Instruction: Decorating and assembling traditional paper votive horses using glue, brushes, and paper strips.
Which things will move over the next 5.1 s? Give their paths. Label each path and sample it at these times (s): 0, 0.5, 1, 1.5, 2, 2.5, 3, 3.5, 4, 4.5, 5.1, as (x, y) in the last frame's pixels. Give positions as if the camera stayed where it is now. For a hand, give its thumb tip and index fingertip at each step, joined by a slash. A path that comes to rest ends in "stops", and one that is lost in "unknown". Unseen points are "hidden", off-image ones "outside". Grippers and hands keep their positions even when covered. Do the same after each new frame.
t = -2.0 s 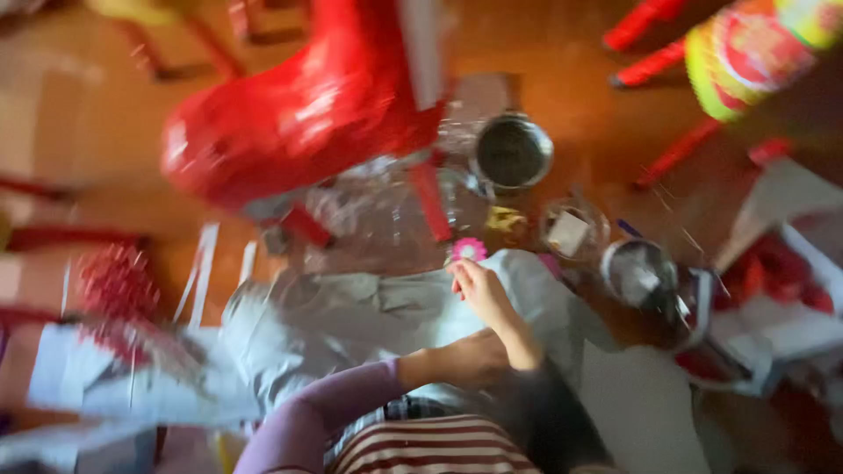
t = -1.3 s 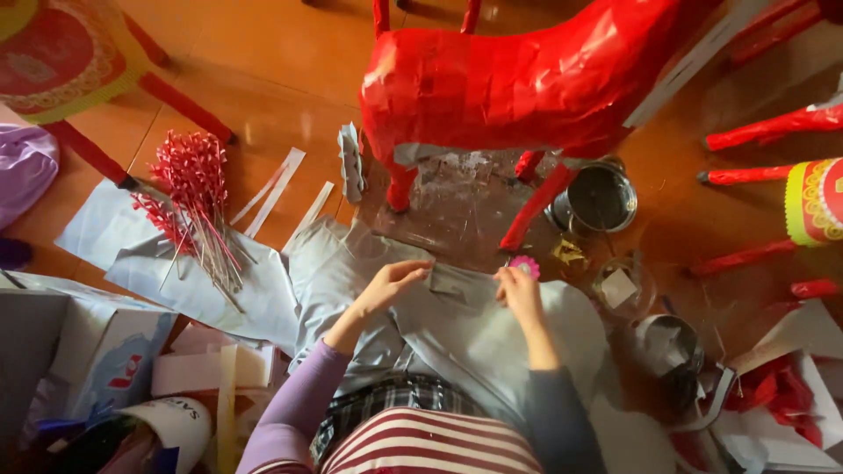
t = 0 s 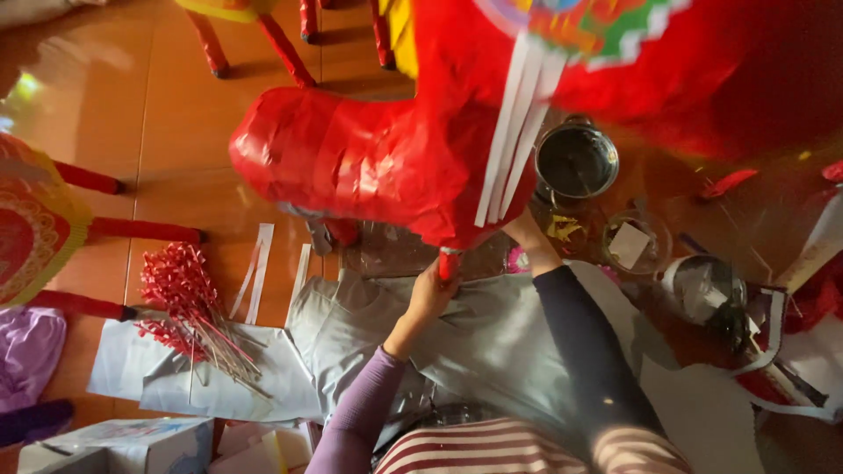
red paper horse: (421, 145) (450, 63) (426, 73) (426, 73) (413, 58) (416, 45) (417, 29) (424, 36) (466, 49) (491, 51) (480, 28)
glue brush: (522, 187) (517, 188) (512, 188) (529, 215) (551, 202) (610, 138) (557, 189) (626, 78) (561, 231) (536, 222) (712, 163)
left hand: (457, 277)/(450, 259) (382, 214)/(372, 192) (379, 234)/(359, 202) (355, 294)/(360, 278) (399, 228)/(267, 91) (407, 243)/(354, 123) (409, 255)/(373, 132) (401, 224)/(380, 120) (470, 231)/(429, 123) (506, 249)/(463, 121) (477, 246)/(435, 127)
right hand: (484, 206)/(483, 195) (465, 209)/(475, 207) (499, 218)/(502, 200) (543, 235)/(544, 223) (560, 217)/(552, 209) (657, 199)/(646, 194) (617, 213)/(616, 200) (663, 127)/(673, 120) outside (788, 301)/(782, 291) outside

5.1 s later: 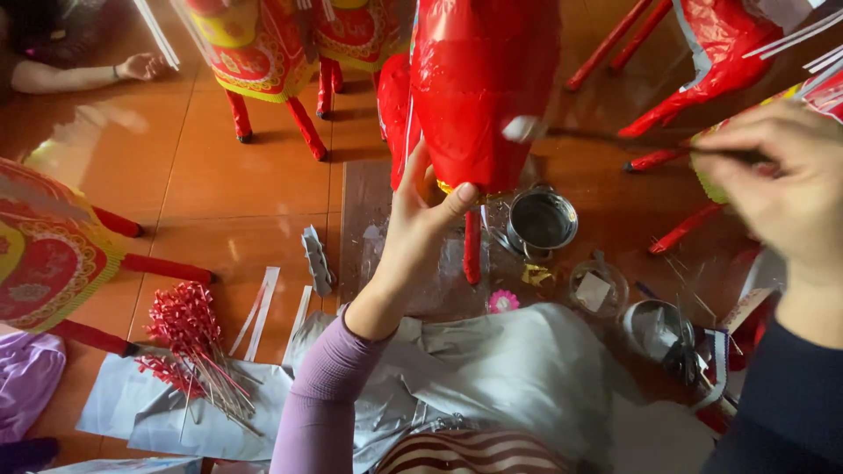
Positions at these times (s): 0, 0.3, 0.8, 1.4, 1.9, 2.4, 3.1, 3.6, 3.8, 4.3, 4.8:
red paper horse: (472, 92) (465, 88) (465, 90) (461, 99) (475, 96) (472, 74) (444, 105) (424, 112) (417, 114) (411, 118) (393, 124)
glue brush: (619, 140) (589, 108) (546, 70) (610, 69) (589, 186) (528, 159) (541, 213) (506, 206) (486, 201) (483, 180) (480, 162)
left hand: (473, 187)/(444, 126) (468, 184)/(440, 122) (467, 185)/(439, 125) (459, 181)/(435, 124) (461, 197)/(444, 134) (463, 194)/(467, 150) (421, 216)/(436, 155) (412, 214)/(430, 155) (408, 211)/(429, 157) (397, 212)/(420, 158) (362, 210)/(390, 167)
right hand: (700, 155)/(709, 140) (698, 133)/(702, 132) (681, 105)/(652, 92) (669, 126)/(665, 103) (714, 216)/(688, 194) (450, 174)/(484, 166) (545, 224)/(541, 213) (508, 240)/(497, 232) (489, 237)/(485, 229) (503, 244)/(513, 241) (493, 201)/(490, 197)

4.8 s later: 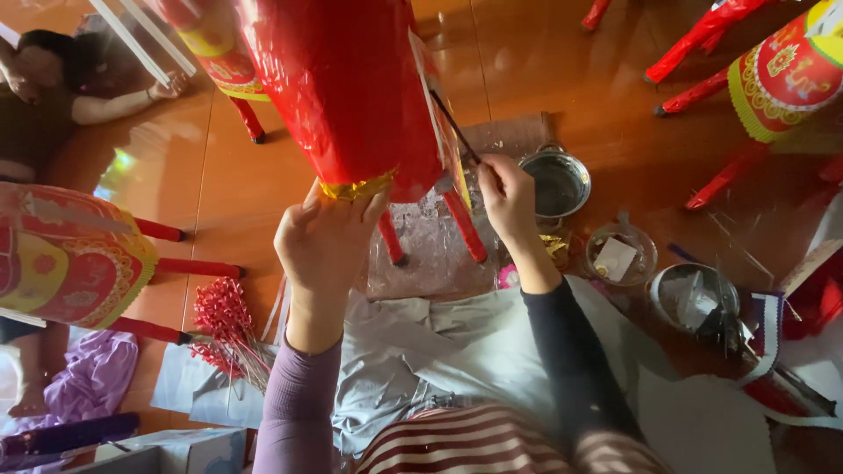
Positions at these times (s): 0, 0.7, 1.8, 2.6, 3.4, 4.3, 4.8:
red paper horse: (362, 92) (339, 119) (413, 133) (443, 142) (383, 142) (362, 129) (372, 137)
glue brush: (454, 128) (537, 187) (257, 96) hidden (565, 200) stops
left hand: (308, 202)/(341, 150) (288, 214)/(325, 182) (420, 242)/(409, 230) (416, 244)/(400, 224) (389, 212)/(378, 197) (392, 188)/(374, 175) (385, 181)/(362, 161)
right hand: (482, 167)/(479, 163) (559, 204)/(558, 204) (285, 54)/(288, 49) (547, 97)/(557, 92) (488, 228)/(494, 226) (472, 187)/(477, 177) (471, 190)/(467, 187)

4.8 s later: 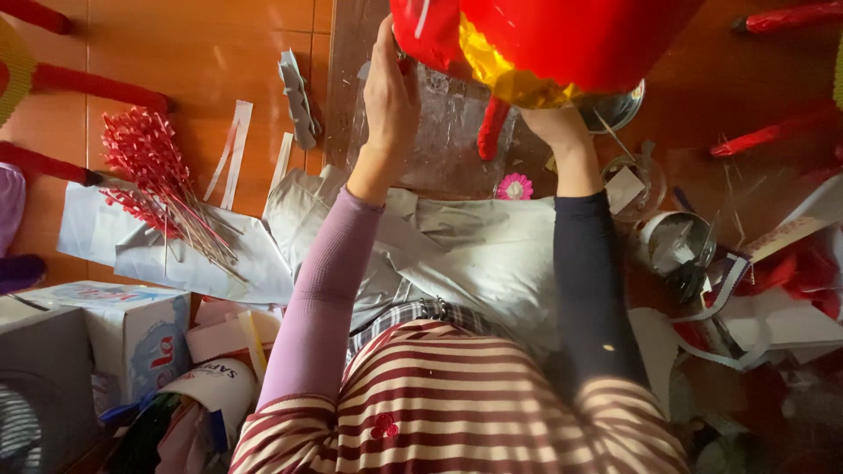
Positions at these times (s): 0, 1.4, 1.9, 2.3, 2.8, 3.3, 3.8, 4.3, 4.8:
red paper horse: (520, 39) (550, 35) (556, 40) (532, 39) outside stops
white paper sheet: (777, 320) (777, 320) (777, 320) (777, 320) (777, 320) (777, 320) (777, 320) (777, 320) (810, 344)
left hand: (408, 54)/(384, 15) (425, 54)/(413, 3) (423, 90)/(403, 33) (416, 88)/(407, 37) (395, 161)/(392, 144) (401, 193)/(400, 176) (413, 294)/(412, 294) (411, 249)/(413, 248) (406, 234)/(411, 228)
right hand: (511, 90)/(506, 83) (519, 81)/(524, 64) (513, 89)/(516, 84) (510, 87)/(519, 74) (480, 212)/(478, 193) (470, 206)/(477, 208) (511, 198)/(506, 191) (699, 276)/(692, 276) (750, 329)/(764, 332)

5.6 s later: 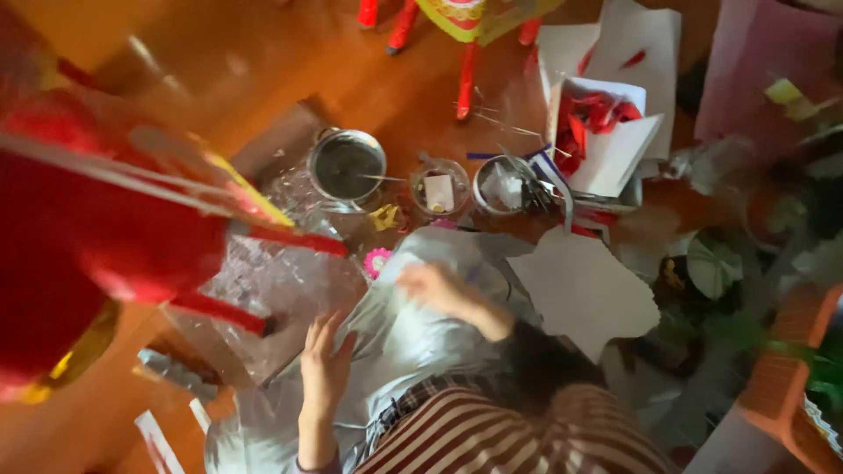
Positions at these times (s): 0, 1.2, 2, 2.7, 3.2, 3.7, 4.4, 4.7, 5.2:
red paper horse: (105, 224) (105, 224) (105, 224) (105, 224) (11, 243) (12, 238) (61, 236) (78, 214) (157, 128)
purple scalloped paper strip: (553, 178) (316, 245) (247, 211) (198, 195) (145, 282) (139, 278) (161, 274) (187, 246) (235, 167)
left hand: (351, 335)/(343, 312) outside outside (1, 244)/(8, 233) outside outside (31, 321)/(6, 296) (41, 302)/outside (59, 286)/(28, 255)
right hand: (404, 288)/(399, 283) (514, 129)/(505, 130) (429, 72)/(447, 69) (151, 153)/(129, 133) (120, 165)/(117, 168) (105, 173)/(83, 161) (326, 192)/(327, 187) (314, 200)/(313, 197) (233, 155)/(206, 135)

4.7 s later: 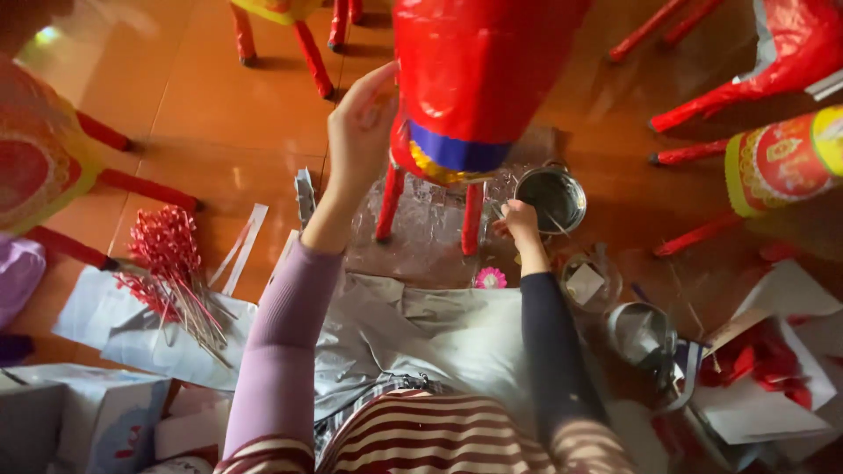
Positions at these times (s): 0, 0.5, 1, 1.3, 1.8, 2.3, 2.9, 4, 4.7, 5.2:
red paper horse: (468, 79) (524, 79) (511, 77) (493, 78) (480, 89) (498, 141) stops
purple scalloped paper strip: (458, 153) (524, 142) (491, 150) (479, 144) (467, 150) (532, 162) hidden hidden hidden hidden
left hand: (396, 100)/(393, 65) (421, 103)/(428, 73) (412, 109)/(431, 68) (410, 92)/(428, 64) (408, 92)/(439, 74) (300, 191)/(305, 181) (278, 276)/(276, 273) (296, 254)/(290, 257) (293, 259)/(283, 257) (282, 258)/(272, 257)
right hand: (503, 206)/(501, 203) (567, 137)/(563, 111) (529, 146)/(536, 113) (523, 139)/(543, 107) (530, 134)/(550, 96) (539, 229)/(537, 204) (564, 317)/(537, 301) (576, 319)/(548, 301) stops

